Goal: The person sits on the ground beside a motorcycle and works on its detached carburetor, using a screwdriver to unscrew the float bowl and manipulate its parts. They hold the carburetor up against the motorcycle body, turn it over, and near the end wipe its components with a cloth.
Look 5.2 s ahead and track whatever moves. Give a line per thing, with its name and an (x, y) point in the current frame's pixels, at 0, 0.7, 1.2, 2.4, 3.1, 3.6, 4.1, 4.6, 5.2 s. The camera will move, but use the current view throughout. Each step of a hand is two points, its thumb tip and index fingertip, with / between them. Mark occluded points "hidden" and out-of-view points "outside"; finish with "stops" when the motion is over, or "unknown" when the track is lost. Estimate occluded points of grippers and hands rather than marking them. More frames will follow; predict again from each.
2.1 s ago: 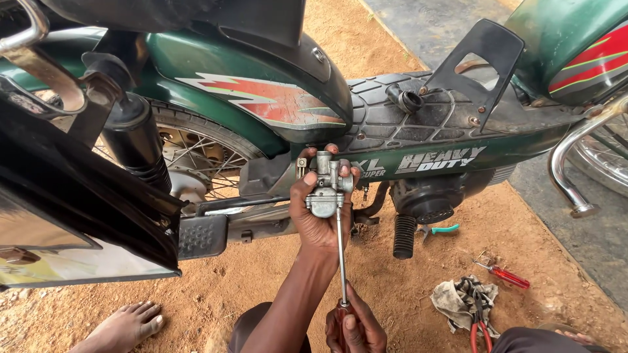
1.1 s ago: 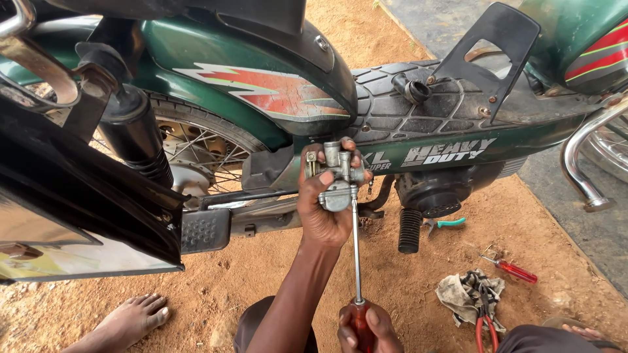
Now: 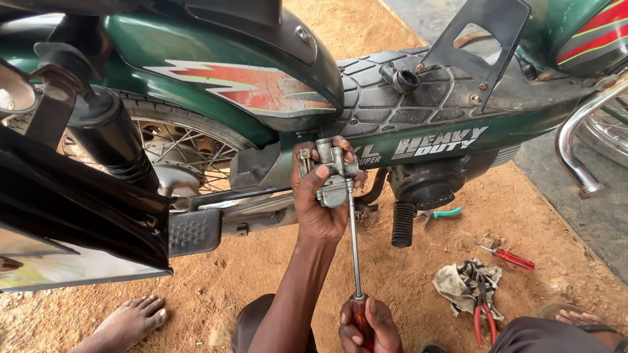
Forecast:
silver metal carburetor: (333, 175) (336, 176) (320, 175) (389, 189) (367, 192) (376, 190) (364, 187) stops
long red-handled screwdriver: (357, 273) (366, 267) (377, 269) (417, 193) (425, 194) (411, 192) (375, 265) (369, 286) (376, 288)
left hand: (324, 167)/(314, 159) (333, 165)/(321, 153) (311, 164)/(303, 151) (399, 245)/(372, 127) (390, 222)/(376, 142) (392, 219)/(377, 147) (372, 215)/(362, 142) (377, 222)/(365, 150) (376, 216)/(361, 147)
right hand: (375, 299)/(350, 319) (366, 296)/(358, 304) (369, 298)/(358, 300) (407, 210)/(388, 198) (394, 213)/(381, 187) (398, 207)/(387, 210) (371, 312)/(373, 284) (377, 326)/(369, 296) (391, 328)/(377, 298)

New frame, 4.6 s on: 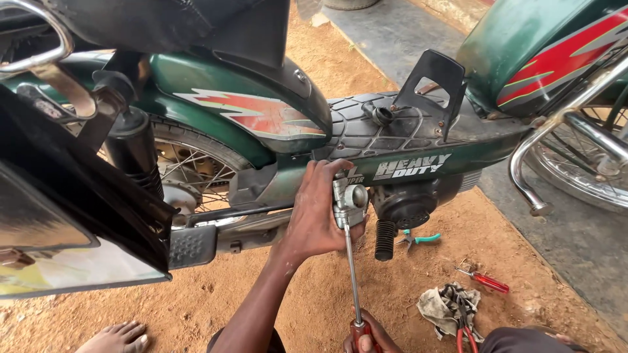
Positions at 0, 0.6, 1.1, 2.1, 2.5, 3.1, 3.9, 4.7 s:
silver metal carburetor: (349, 199) (347, 196) (349, 196) (342, 193) stops
long red-handled screwdriver: (355, 298) (362, 296) (362, 298) (357, 290) (353, 292) (349, 285) (351, 283) (354, 281)
left hand: (358, 223)/(347, 162) (357, 217)/(343, 159) (358, 220)/(345, 162) (352, 218)/(333, 163) (349, 218)/(331, 164) (347, 217)/(328, 165) (348, 221)/(339, 180) (344, 215)/(335, 176)
right hand: (363, 336)/(355, 308) (376, 332)/(362, 307) (380, 327)/(357, 309) (377, 316)/(349, 330) (374, 317)/(347, 331) (369, 307)/(342, 323) (370, 301)/(347, 319) (363, 299)/(346, 310)

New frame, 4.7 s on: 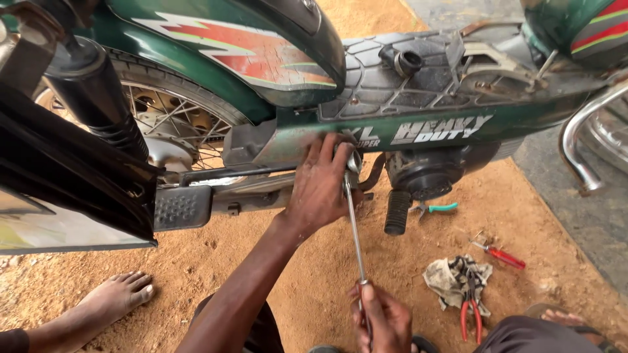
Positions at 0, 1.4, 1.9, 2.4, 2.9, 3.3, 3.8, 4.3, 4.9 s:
silver metal carburetor: (352, 169) (351, 167) (348, 170) (346, 171) (343, 171) (341, 173) (339, 174) stops
long red-handled screwdriver: (360, 263) (358, 266) (352, 270) (352, 270) (354, 269) (356, 273) (362, 274) (356, 275) (358, 270)
left hand: (356, 191)/(349, 145) (352, 192)/(351, 141) (351, 191)/(349, 140) (351, 195)/(348, 140) (347, 192)/(346, 140) (346, 196)/(343, 143) (346, 197)/(341, 143) (345, 194)/(338, 142) (342, 192)/(333, 144)
right hand: (369, 283)/(349, 292) (380, 292)/(362, 281) (374, 304)/(345, 295) (369, 299)/(347, 298) (361, 303)/(352, 289) (365, 303)/(359, 289) (367, 308)/(361, 292) (370, 303)/(355, 302) (373, 297)/(364, 289)

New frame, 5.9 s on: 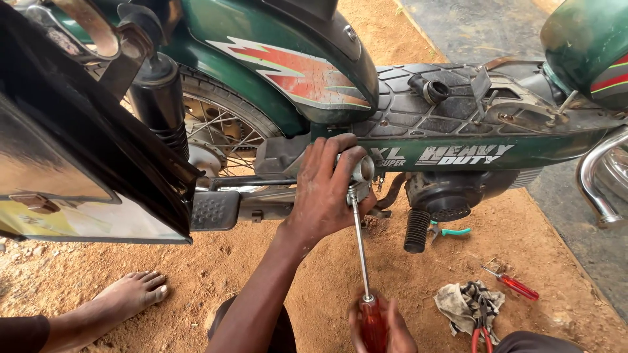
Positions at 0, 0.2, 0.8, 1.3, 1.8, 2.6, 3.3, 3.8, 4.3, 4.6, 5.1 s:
long red-handled screwdriver: (365, 279) (366, 278) (368, 279) (366, 283) (366, 280) (379, 276) (372, 283) (370, 285) (385, 270) (415, 252) (448, 225)
left hand: (366, 193)/(361, 149) (363, 193)/(359, 150) (364, 192)/(358, 147) (366, 193)/(358, 149) (365, 190)/(355, 146) (376, 192)/(365, 150) (379, 196)/(364, 151) (379, 192)/(364, 151) (374, 190)/(361, 146) (373, 189)/(360, 147) (372, 181)/(356, 140)
right hand: (388, 304)/(358, 303) (375, 310)/(365, 301) (392, 307)/(361, 310) (386, 306)/(361, 314) (379, 310)/(367, 307) (375, 302)/(392, 293) (371, 308)/(368, 289) (381, 312)/(358, 297) (374, 287)/(388, 282) (375, 249)/(378, 248) (405, 213)/(407, 210)

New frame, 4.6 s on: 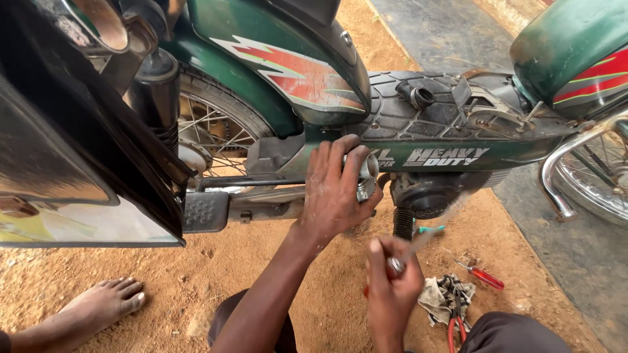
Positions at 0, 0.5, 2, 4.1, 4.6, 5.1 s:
silver metal carburetor: (367, 176) (362, 169) (357, 169) (351, 182) (353, 180) (356, 179)
long red-handled screwdriver: (410, 250) (444, 223) (398, 293) hidden hidden (412, 276)
left hand: (373, 189)/(364, 149) (371, 182)/(360, 142) (364, 179)/(354, 143) (376, 184)/(353, 148) (380, 182)/(355, 145) (384, 181)/(354, 142)
right hand: (372, 248)/(375, 247) (404, 212)/(405, 210) (391, 299)/(394, 295) unknown

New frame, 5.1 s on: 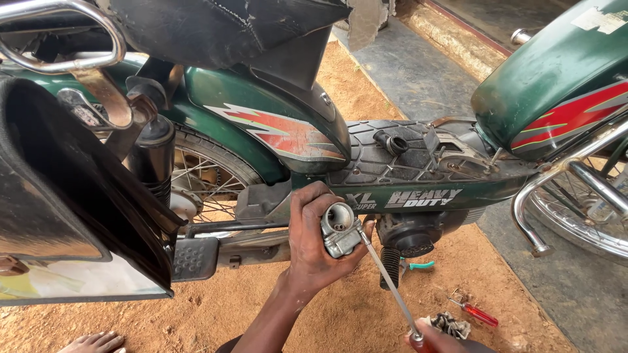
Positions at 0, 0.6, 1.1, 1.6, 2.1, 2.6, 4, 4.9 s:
silver metal carburetor: (341, 229) (328, 221) (323, 219) (321, 217) (355, 191) (382, 159) (391, 145) (392, 143)
long red-handled screwdriver: (404, 312) (399, 301) (397, 301) (402, 290) (415, 269) (422, 242) (426, 228) (427, 220)
left hand: (367, 230)/(337, 196) (356, 218)/(321, 190) (352, 214)/(317, 188) (351, 210)/(316, 186) (378, 189)/(351, 161) (400, 162)/(379, 132) (408, 154)/(393, 118) (406, 149)/(391, 115)
right hand: (426, 324)/(416, 342) (440, 322)/(407, 323) (429, 324)/(415, 321) (429, 324)/(424, 310) (443, 285)/(425, 284) (457, 261)/(434, 265) (458, 248)/(432, 253) (458, 237)/(430, 240)

